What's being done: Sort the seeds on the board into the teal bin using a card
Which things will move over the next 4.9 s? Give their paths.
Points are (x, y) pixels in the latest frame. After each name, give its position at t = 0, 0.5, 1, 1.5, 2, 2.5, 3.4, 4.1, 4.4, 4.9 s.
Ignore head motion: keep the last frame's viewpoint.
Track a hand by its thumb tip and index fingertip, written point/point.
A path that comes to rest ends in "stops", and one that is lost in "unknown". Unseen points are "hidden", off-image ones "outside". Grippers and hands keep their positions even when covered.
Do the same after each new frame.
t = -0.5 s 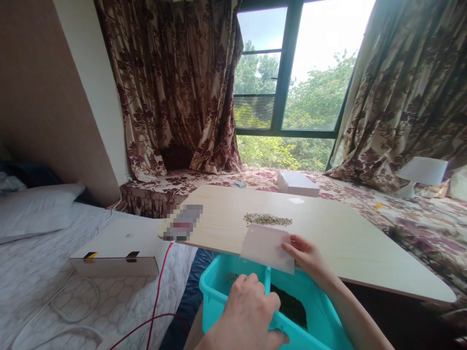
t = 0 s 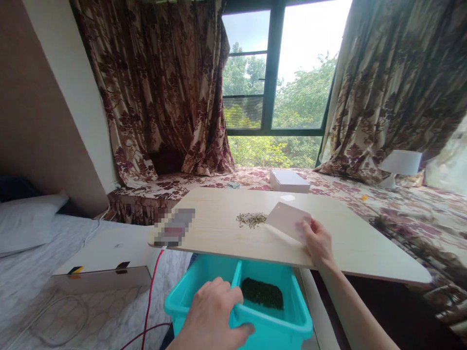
translucent white plastic card: (288, 221) (301, 216) (298, 217) (296, 222) (297, 223) (298, 224) (266, 225) (300, 222) (303, 226) (300, 228)
teal two-compartment bin: (238, 301) (233, 298) (233, 297) (235, 297) (236, 298) (237, 298) (230, 296) (240, 299) (246, 301) (246, 301)
left hand: (243, 326)/(236, 311) (236, 323)/(232, 312) (239, 325)/(234, 312) (240, 326)/(235, 313) (242, 326)/(237, 312) (244, 328)/(238, 311) (238, 322)/(230, 309) (250, 327)/(242, 310) (255, 335)/(247, 317) (254, 333)/(246, 317)
right hand: (303, 220)/(300, 217) (314, 218)/(314, 215) (311, 219)/(308, 214) (309, 223)/(306, 218) (314, 223)/(310, 217) (314, 223)/(311, 217) (279, 220)/(277, 218) (315, 220)/(313, 216) (319, 226)/(316, 220) (315, 227)/(313, 221)

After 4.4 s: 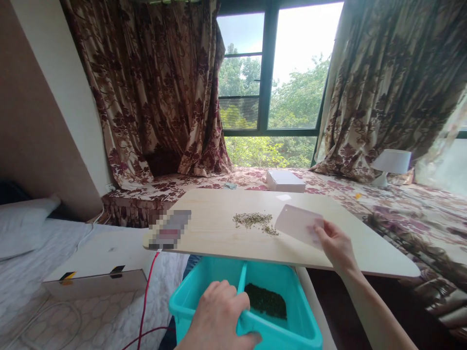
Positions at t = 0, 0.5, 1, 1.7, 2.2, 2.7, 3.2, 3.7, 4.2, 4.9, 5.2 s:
translucent white plastic card: (298, 225) (295, 227) (299, 227) (294, 230) (300, 229) (299, 230) (302, 236) (297, 235) (295, 232) (255, 239) (295, 228)
teal two-compartment bin: (243, 300) (242, 301) (241, 300) (240, 300) (240, 300) (240, 300) (239, 300) (238, 300) (237, 300) (208, 296) (234, 299)
left hand: (252, 334)/(243, 316) (251, 332)/(242, 316) (250, 333)/(242, 316) (249, 332)/(242, 315) (247, 331)/(240, 315) (248, 334)/(241, 317) (248, 329)/(241, 315) (247, 329)/(240, 313) (245, 326)/(238, 312) (215, 306)/(212, 301) (241, 325)/(234, 311)
right hand: (313, 224)/(311, 218) (310, 225)/(308, 220) (313, 227)/(311, 221) (311, 228)/(307, 222) (316, 228)/(314, 223) (315, 229)/(312, 224) (318, 234)/(315, 228) (315, 234)/(311, 230) (312, 233)/(310, 228) (268, 234)/(267, 233) (309, 228)/(307, 223)

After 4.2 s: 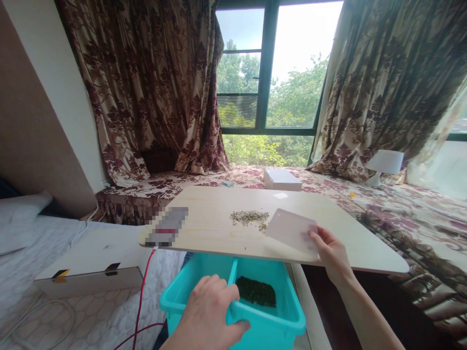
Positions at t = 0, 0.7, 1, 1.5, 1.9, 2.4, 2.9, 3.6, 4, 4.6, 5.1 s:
translucent white plastic card: (291, 229) (252, 236) (291, 226) (287, 225) (289, 229) (291, 230) (286, 231) (288, 234) (285, 235) (277, 243) (289, 227)
teal two-compartment bin: (233, 296) (204, 292) (230, 295) (238, 297) stops
left hand: (240, 321)/(233, 308) (211, 301)/(207, 297) (236, 320)/(229, 307) (245, 331)/(238, 314) (246, 330)/(238, 313) stops
right hand: (308, 230)/(305, 226) (265, 231)/(263, 230) (305, 225)/(303, 220) (301, 224)/(299, 220) (305, 228)/(302, 224) (306, 230)/(304, 225) (302, 229)/(300, 225) (305, 231)/(301, 227) (302, 232)/(299, 229) (294, 236)/(290, 234) (301, 227)/(300, 223)

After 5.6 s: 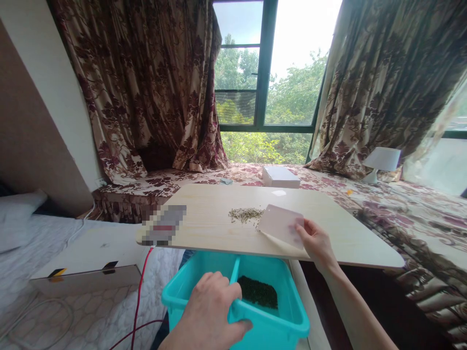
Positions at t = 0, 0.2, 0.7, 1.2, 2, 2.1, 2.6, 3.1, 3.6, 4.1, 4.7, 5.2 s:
translucent white plastic card: (281, 225) (281, 221) (276, 219) (269, 222) (276, 230) (278, 234) (269, 234) (257, 229) (275, 222) (292, 228) (282, 236) (282, 226)
teal two-compartment bin: (234, 295) (235, 293) (235, 294) (235, 294) (223, 293) (222, 294) (218, 292) (211, 293) (212, 293) (258, 300) (263, 299) (263, 299)
left hand: (243, 325)/(236, 308) (243, 323)/(236, 308) (242, 321)/(235, 307) (241, 322)/(235, 307) (231, 310)/(226, 301) (230, 308)/(225, 301) (224, 306)/(221, 298) (218, 304)/(213, 298) (220, 305)/(216, 299) (272, 344)/(257, 316) (280, 346)/(265, 314) (280, 347)/(264, 315)
right hand: (295, 223)/(293, 219) (295, 220)/(293, 216) (290, 217)/(288, 214) (283, 219)/(281, 217) (291, 226)/(288, 225) (294, 229)/(291, 229) (283, 229)/(280, 226) (271, 225)/(270, 222) (290, 222)/(288, 219) (307, 228)/(305, 223) (297, 234)/(293, 231) (296, 224)/(295, 221)

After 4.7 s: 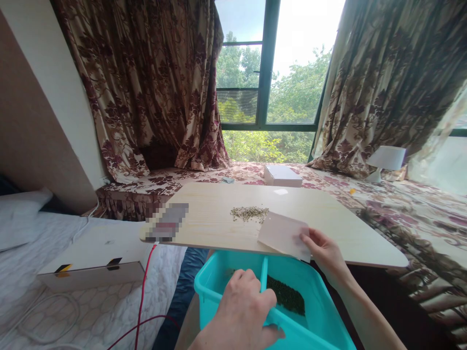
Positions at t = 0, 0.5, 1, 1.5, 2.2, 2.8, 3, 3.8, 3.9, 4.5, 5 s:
translucent white plastic card: (284, 234) (284, 225) (287, 223) (284, 226) (279, 223) (283, 220) (291, 218) (297, 220) (296, 221) (293, 222) (299, 224)
teal two-compartment bin: (265, 297) (265, 297) (264, 298) (264, 297) (264, 296) (246, 295) (231, 292) (227, 292) stops
left hand: (282, 342)/(268, 311) (282, 343)/(267, 312) (281, 345)/(265, 313) (281, 340)/(265, 314) (281, 338)/(265, 311) (261, 331)/(250, 309) (241, 316)/(233, 304) (234, 313)/(230, 304) (233, 312)/(230, 303) (234, 313)/(230, 304) (233, 309)/(230, 302)
right hand: (299, 232)/(296, 229) (299, 223)/(297, 219) (301, 222)/(299, 218) (299, 224)/(297, 221) (294, 221)/(293, 219) (295, 223)/(292, 220) (306, 217)/(304, 213) (313, 221)/(311, 215) (313, 221)/(310, 215) (310, 220)/(307, 215) (316, 223)/(313, 218)

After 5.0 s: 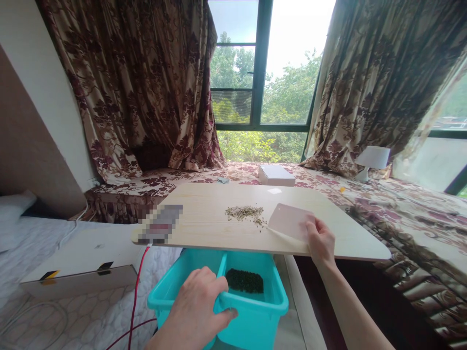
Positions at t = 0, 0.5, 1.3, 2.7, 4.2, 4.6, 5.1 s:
translucent white plastic card: (290, 222) (286, 221) (285, 221) (279, 228) (281, 220) stops
right hand: (307, 220)/(303, 215) (302, 218)/(299, 214) (301, 219)/(298, 215) (294, 222)/(291, 219) (296, 218)/(294, 213) stops

